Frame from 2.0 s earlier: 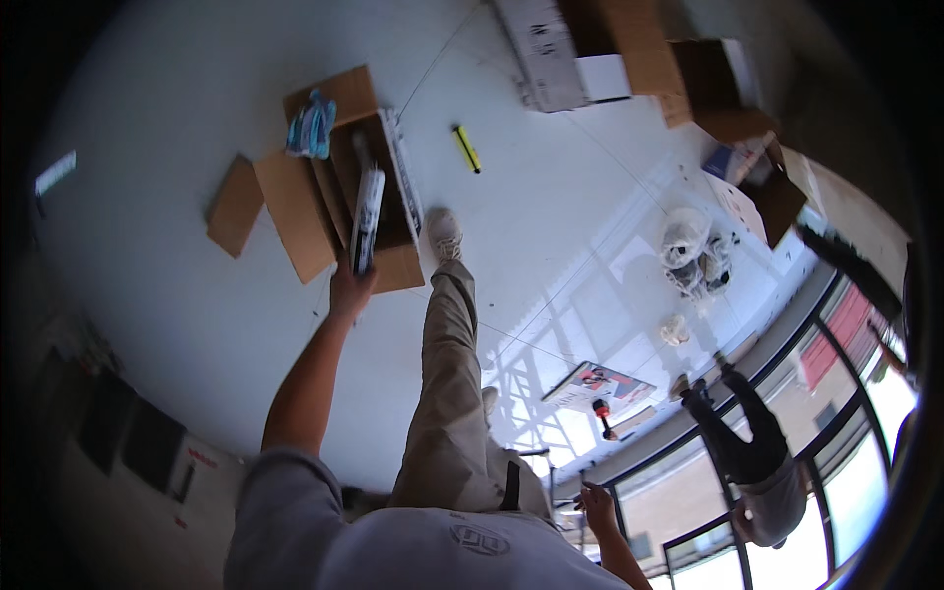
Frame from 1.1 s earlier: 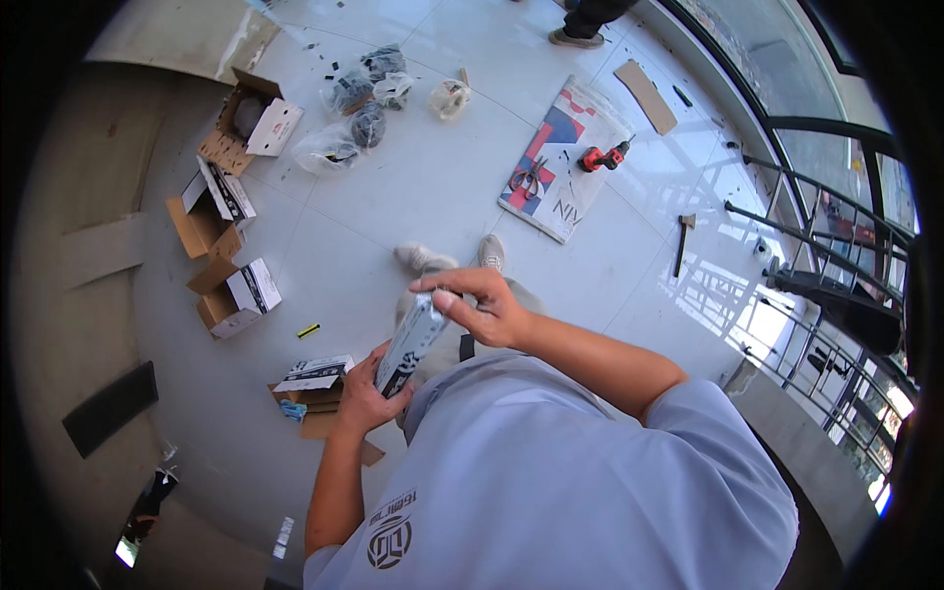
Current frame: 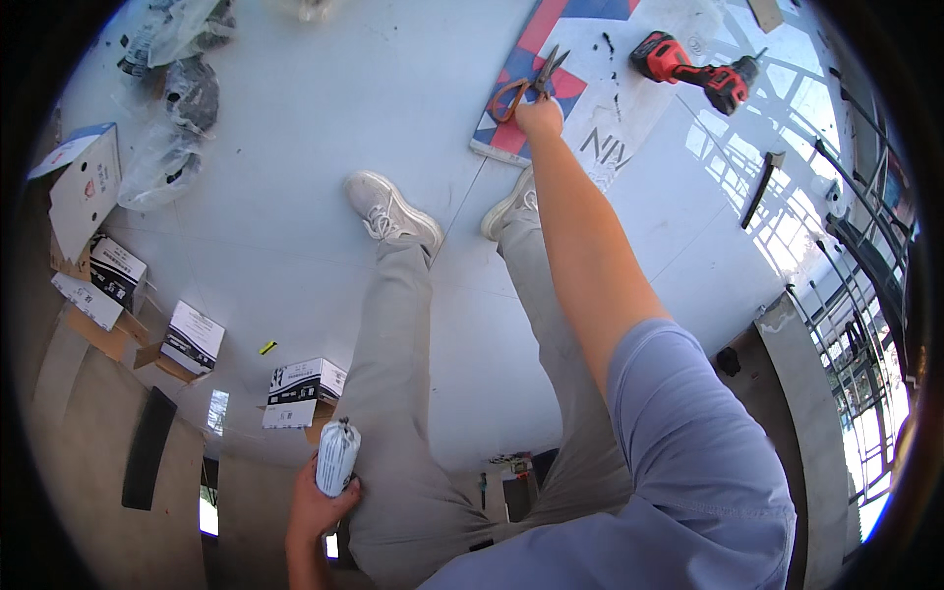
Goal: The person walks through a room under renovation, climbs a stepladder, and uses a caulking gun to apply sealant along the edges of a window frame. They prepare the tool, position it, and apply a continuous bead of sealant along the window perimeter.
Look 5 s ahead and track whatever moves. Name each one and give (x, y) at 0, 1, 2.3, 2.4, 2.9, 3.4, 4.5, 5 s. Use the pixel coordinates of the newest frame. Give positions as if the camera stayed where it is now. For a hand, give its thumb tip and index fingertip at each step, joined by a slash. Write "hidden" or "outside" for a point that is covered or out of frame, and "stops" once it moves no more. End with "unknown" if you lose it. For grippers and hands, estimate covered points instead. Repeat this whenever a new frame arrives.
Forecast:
silver foil sealant sausage pack: (338, 457) hidden outside outside outside outside outside (583, 545)
metal scissors with brown handles: (531, 86) outside outside outside (701, 585) (629, 308) (630, 515) hidden
left hand: (358, 486)/(342, 458) outside outside outside outside outside outside (588, 549)/(589, 538)

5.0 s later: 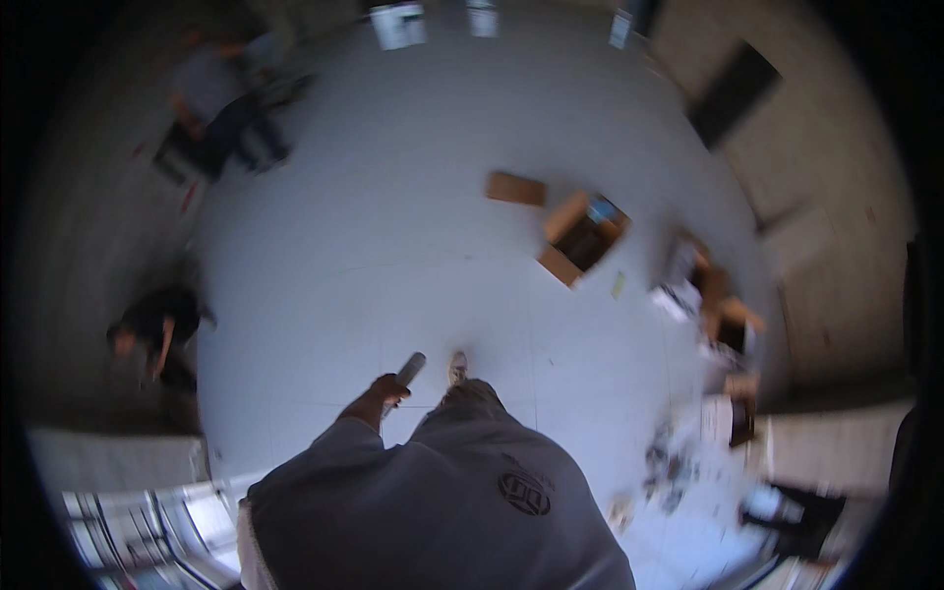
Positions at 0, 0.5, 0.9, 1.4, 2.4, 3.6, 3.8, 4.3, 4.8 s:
silver foil sealant sausage pack: (401, 381) (336, 320) (336, 288) (364, 208) (386, 72) (435, 11) (440, 9) outside outside
left hand: (408, 397)/(402, 391) (343, 329)/(341, 329) (347, 289)/(343, 294) (377, 206)/(373, 213) (392, 71)/(390, 75) (437, 11)/(435, 12) (443, 10)/(441, 11) outside outside
right hand: (575, 501)/(572, 506) (555, 323)/(556, 329) (520, 233)/(523, 237) (485, 118)/(486, 121) (477, 60)/(482, 62) (502, 15)/(506, 18) (506, 6)/(509, 8) (514, 4)/(517, 7) outside/(537, 1)

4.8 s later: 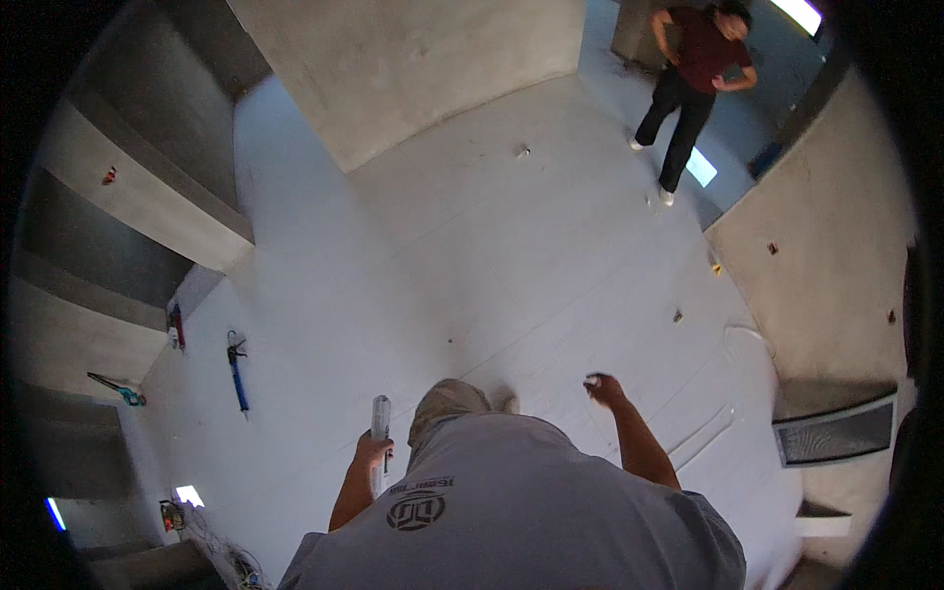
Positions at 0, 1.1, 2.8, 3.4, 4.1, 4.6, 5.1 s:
silver foil sealant sausage pack: (379, 440) (439, 96) outside outside outside outside outside
left hand: (392, 444)/(386, 440) (438, 122)/(435, 121) (594, 12)/(593, 14) outside outside outside outside
right hand: (584, 387)/(588, 379) (583, 147)/(587, 155) (636, 62)/(638, 67) (647, 42)/(646, 44) (602, 14)/(603, 17) (575, 1)/(576, 2) outside

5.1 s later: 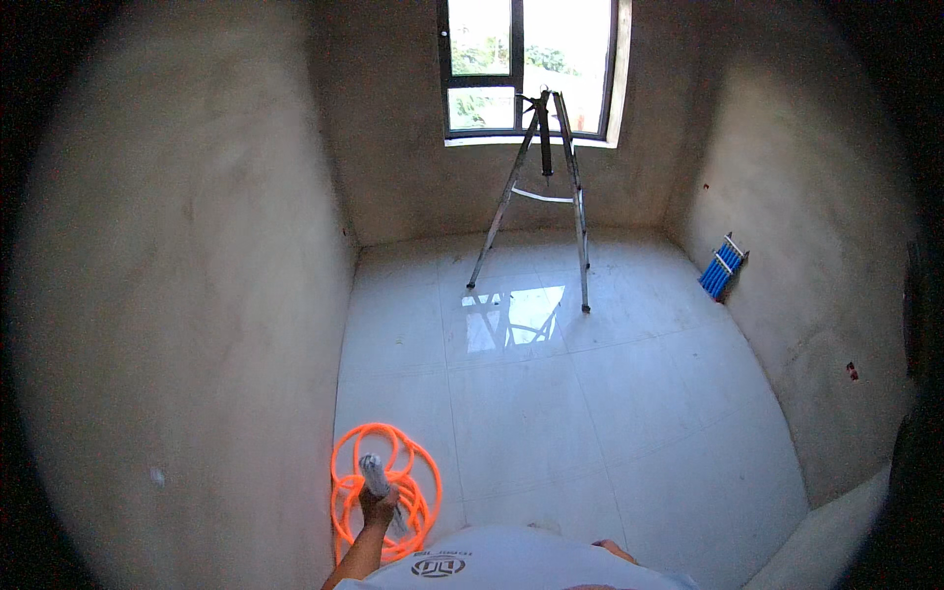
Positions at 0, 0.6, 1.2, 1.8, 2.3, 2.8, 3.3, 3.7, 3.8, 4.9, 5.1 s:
silver foil sealant sausage pack: (381, 488) (417, 268) (407, 181) (437, 135) (449, 124) (442, 127) (449, 124) (500, 115) stops
metal stepladder: (540, 196) (540, 196) (540, 196) (540, 196) (540, 196) (540, 196) (540, 196) (540, 196) (560, 189) (543, 160) (545, 160)
left hand: (396, 490)/(388, 486) (403, 316)/(400, 319) (405, 218)/(402, 220) (436, 158)/(434, 160) (454, 129)/(452, 131) (445, 131)/(439, 133) (462, 140)/(459, 148) (515, 147)/(520, 155) (527, 146)/(534, 155) (533, 149)/(530, 158) (535, 152)/(533, 161)
right hand: (591, 546)/(592, 548) (570, 377)/(576, 382) (517, 306)/(520, 313) (519, 246)/(523, 251) (505, 225)/(508, 232) (491, 216)/(493, 223) (482, 211)/(484, 219) (508, 210)/(516, 220) (516, 206)/(522, 213) (521, 201)/(518, 203) (522, 201)/(519, 205)

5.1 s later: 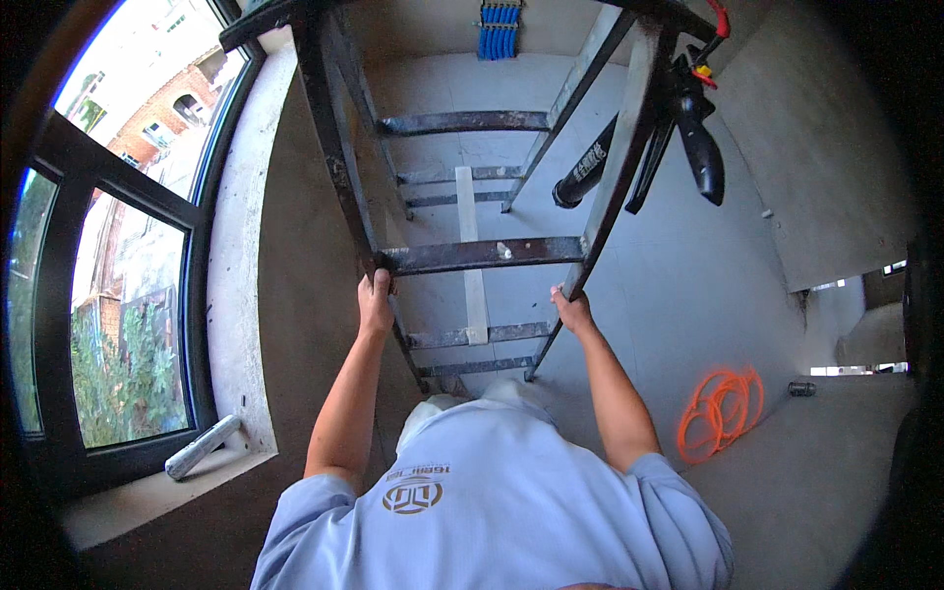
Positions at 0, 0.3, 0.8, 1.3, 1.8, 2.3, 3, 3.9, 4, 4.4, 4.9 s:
metal stepladder: (475, 218) (490, 215) (497, 220) (543, 234) (457, 224) (439, 151) (441, 161) stops
black caulking gun with red hook: (646, 130) (646, 130) (646, 130) (659, 118) (695, 6) outside (424, 13) (442, 33) (454, 37) (478, 72) (491, 92)
left hand: (378, 271)/(388, 284) (367, 272)/(384, 281) (365, 264)/(383, 271) (330, 246)/(311, 232) outside outside outside (64, 272)/(77, 287) (43, 373)/(64, 380) (53, 420)/(61, 419) (57, 418)/(61, 415)
right hand: (551, 291)/(554, 298) (548, 301)/(552, 289) (731, 155)/(667, 172) (764, 131)/(765, 154) outside outside outside outside outside (513, 7)/(547, 17) (526, 22)/(536, 27)

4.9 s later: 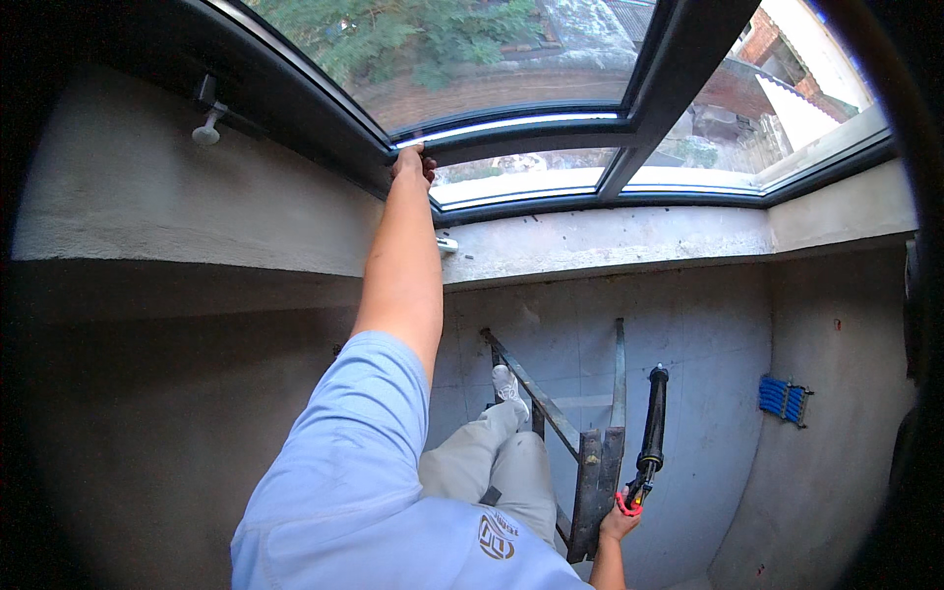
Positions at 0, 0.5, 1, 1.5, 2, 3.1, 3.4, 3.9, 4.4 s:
black caulking gun with red hook: (652, 440) (651, 438) (653, 433) (706, 408) (699, 360) hidden hidden hidden hidden
left hand: (418, 144)/(423, 152) (423, 146)/(424, 153) (478, 257)/(472, 258) (512, 324)/(523, 341) outside/(697, 488) unknown
right hand: (624, 489)/(631, 490) (624, 486)/(624, 497) (630, 478)/(633, 486) (682, 503)/(690, 495) (687, 467)/(703, 452) unknown

